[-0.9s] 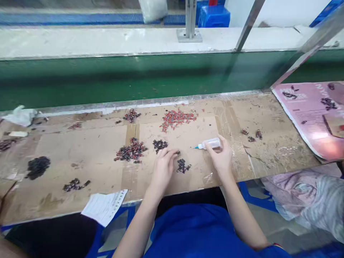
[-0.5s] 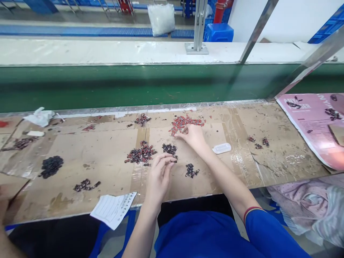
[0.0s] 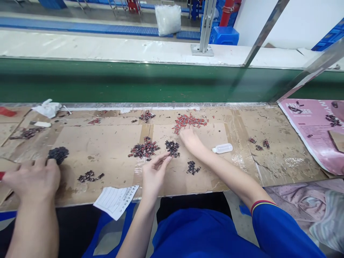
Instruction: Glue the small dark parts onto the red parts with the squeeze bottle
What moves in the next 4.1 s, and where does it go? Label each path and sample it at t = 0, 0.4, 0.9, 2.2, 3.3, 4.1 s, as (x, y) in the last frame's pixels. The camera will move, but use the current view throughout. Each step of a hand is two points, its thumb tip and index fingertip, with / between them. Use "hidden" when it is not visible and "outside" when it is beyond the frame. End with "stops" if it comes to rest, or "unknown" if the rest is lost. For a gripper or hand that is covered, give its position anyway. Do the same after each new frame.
small dark part: (171, 156) (175, 154) (181, 152) (192, 157) hidden hidden
small red part: hidden (176, 145) (182, 150) (193, 156) hidden hidden
left hand: (171, 157)/(170, 154) (177, 157)/(173, 153) (184, 157)/(180, 153) (194, 158)/(191, 158) (184, 161)/(190, 163) (188, 158)/(189, 160)
right hand: (185, 132)/(181, 131) (177, 147)/(176, 146) (183, 152)/(182, 151) (194, 157)/(190, 159) (220, 153)/(221, 143) (220, 145)/(216, 150)

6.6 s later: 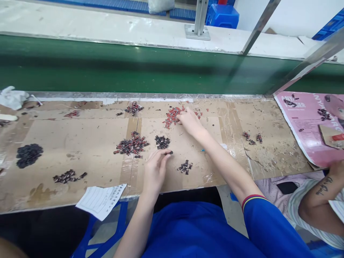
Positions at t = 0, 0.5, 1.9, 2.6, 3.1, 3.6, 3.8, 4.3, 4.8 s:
small squeeze glue bottle with teal tip: (218, 150) (221, 153) (221, 153) (221, 153) (221, 153) (221, 153) (221, 153) (219, 152) (206, 151)
small dark part: (170, 153) (170, 151) (180, 151) (188, 153) (194, 153) hidden hidden hidden hidden
small red part: hidden (177, 127) (181, 149) (188, 151) (195, 152) hidden hidden hidden hidden
left hand: (168, 154)/(171, 153) (169, 154)/(170, 151) (180, 154)/(178, 150) (190, 156)/(185, 153) (198, 156)/(193, 153) (185, 161)/(184, 157) (184, 165)/(186, 164) (182, 153)/(184, 153) (184, 155)/(184, 145)

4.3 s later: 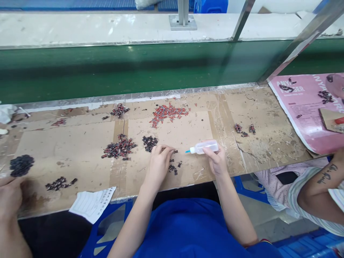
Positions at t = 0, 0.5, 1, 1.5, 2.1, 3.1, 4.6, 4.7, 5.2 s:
small squeeze glue bottle with teal tip: (205, 147) (194, 146) (193, 146) (192, 146) (199, 143) (193, 146) stops
small dark part: (175, 151) (175, 151) (176, 150) (176, 151) (174, 150) (161, 149) (176, 160) (177, 160) (220, 139)
small red part: hidden hidden hidden hidden hidden (188, 108) (179, 158) (178, 159) (220, 139)
left hand: (171, 151)/(175, 151) (174, 153)/(173, 142) (174, 152)/(173, 143) (174, 152)/(172, 143) (171, 151)/(171, 144) (165, 151)/(164, 149) (180, 162)/(179, 160) (180, 163)/(180, 160) (175, 160)/(184, 160)
right hand: (201, 147)/(202, 145) (192, 144)/(195, 148) (192, 145)/(194, 149) (192, 145)/(195, 149) (196, 144)/(199, 142) (188, 111)/(186, 113) (180, 160)/(179, 155) (181, 160)/(179, 158) (219, 139)/(219, 136)

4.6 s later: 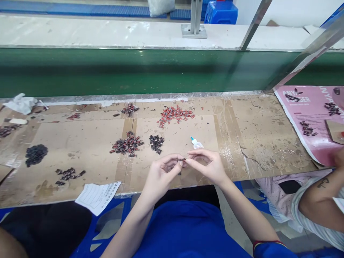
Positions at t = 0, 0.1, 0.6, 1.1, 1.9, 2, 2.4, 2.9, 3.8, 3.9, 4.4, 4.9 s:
small dark part: (183, 160) (183, 160) (224, 143) (235, 138) stops
small dark part: hidden hidden hidden hidden (182, 155) (182, 155) (182, 155) (181, 155) (167, 151) (165, 151) (170, 145) (172, 150)
small red part: (184, 159) (184, 159) (224, 144) hidden hidden hidden hidden hidden hidden hidden hidden hidden
small red part: hidden hidden hidden hidden hidden hidden hidden hidden hidden hidden (178, 140) (174, 149)
left hand: (185, 163)/(184, 161) (185, 164)/(185, 161) (179, 161)/(188, 161) (181, 158)/(182, 159) (179, 156)/(181, 154) (179, 156)/(181, 155) (179, 156)/(180, 155) (179, 156)/(180, 155) (163, 152)/(168, 152) (162, 152)/(167, 152) (171, 150)/(171, 147) (174, 154)/(176, 151)
right hand: (185, 161)/(184, 156) (186, 161)/(184, 159) (223, 144)/(223, 141) (199, 154)/(200, 148) (199, 150)/(198, 156) (199, 150)/(198, 156) (201, 150)/(199, 155) (199, 150)/(197, 154) (196, 115)/(195, 113) (194, 116)/(193, 114) (179, 137)/(179, 139) (173, 150)/(175, 152)

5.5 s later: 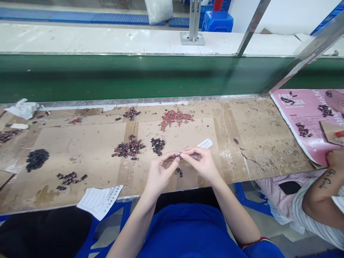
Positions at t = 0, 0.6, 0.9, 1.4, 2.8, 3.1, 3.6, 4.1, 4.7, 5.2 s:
small squeeze glue bottle with teal tip: (204, 145) (204, 145) (203, 145) (201, 144) (202, 151) (203, 151) (201, 151) (199, 143) stops
small dark part: (179, 155) (229, 142) (240, 136) stops
small dark part: hidden hidden hidden hidden (184, 158) (184, 157) (184, 158) (175, 155) (166, 151) (172, 149)
small red part: (180, 153) (229, 142) hidden hidden hidden hidden hidden hidden hidden hidden
small red part: hidden hidden hidden hidden hidden hidden hidden hidden (187, 123) (175, 147)
left hand: (182, 158)/(183, 157) (176, 153)/(180, 149) (172, 164)/(175, 164) (171, 165)/(180, 164) (181, 161)/(183, 159) (181, 161)/(183, 159) (181, 161)/(183, 159) (172, 158)/(176, 156) (165, 154)/(168, 153) (171, 151)/(172, 149)
right hand: (181, 156)/(182, 157) (230, 142)/(229, 141) (207, 143)/(212, 144) (196, 148)/(199, 141) (197, 152)/(198, 156) (200, 151)/(200, 156) (199, 151)/(199, 155) (198, 136)/(205, 131) (187, 122)/(186, 126) (173, 147)/(177, 148)

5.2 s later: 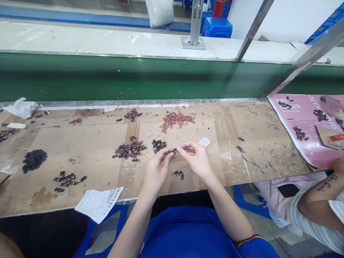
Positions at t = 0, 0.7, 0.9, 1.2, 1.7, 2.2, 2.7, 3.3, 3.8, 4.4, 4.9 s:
small squeeze glue bottle with teal tip: (203, 143) (203, 143) (203, 143) (203, 143) (201, 144) (200, 148) (198, 148) (197, 149) (200, 149) (203, 146) (203, 146)
small dark part: (175, 150) (180, 155) (187, 156) (230, 144) (260, 141) stops
small dark part: hidden hidden hidden hidden (176, 168) (180, 155) (180, 155) (180, 155) (181, 155) (176, 155) (173, 153)
small red part: (177, 149) (180, 154) (186, 155) (229, 144) hidden hidden hidden hidden hidden hidden hidden
left hand: (172, 153)/(174, 151) (182, 158)/(181, 157) (189, 159)/(187, 155) (182, 162)/(181, 151) (173, 167)/(177, 168) (178, 157)/(181, 152) (178, 157)/(178, 151) (178, 157)/(178, 151) (178, 157)/(178, 153) (175, 158)/(173, 154) (174, 156)/(173, 153)
right hand: (175, 148)/(179, 150) (181, 155)/(183, 155) (187, 155)/(186, 156) (230, 143)/(229, 143) (194, 142)/(204, 138) (195, 148)/(199, 149) (193, 148)/(195, 148) (193, 149)/(195, 149) (197, 148)/(199, 149) (199, 123)/(197, 123) (195, 124)/(193, 126)

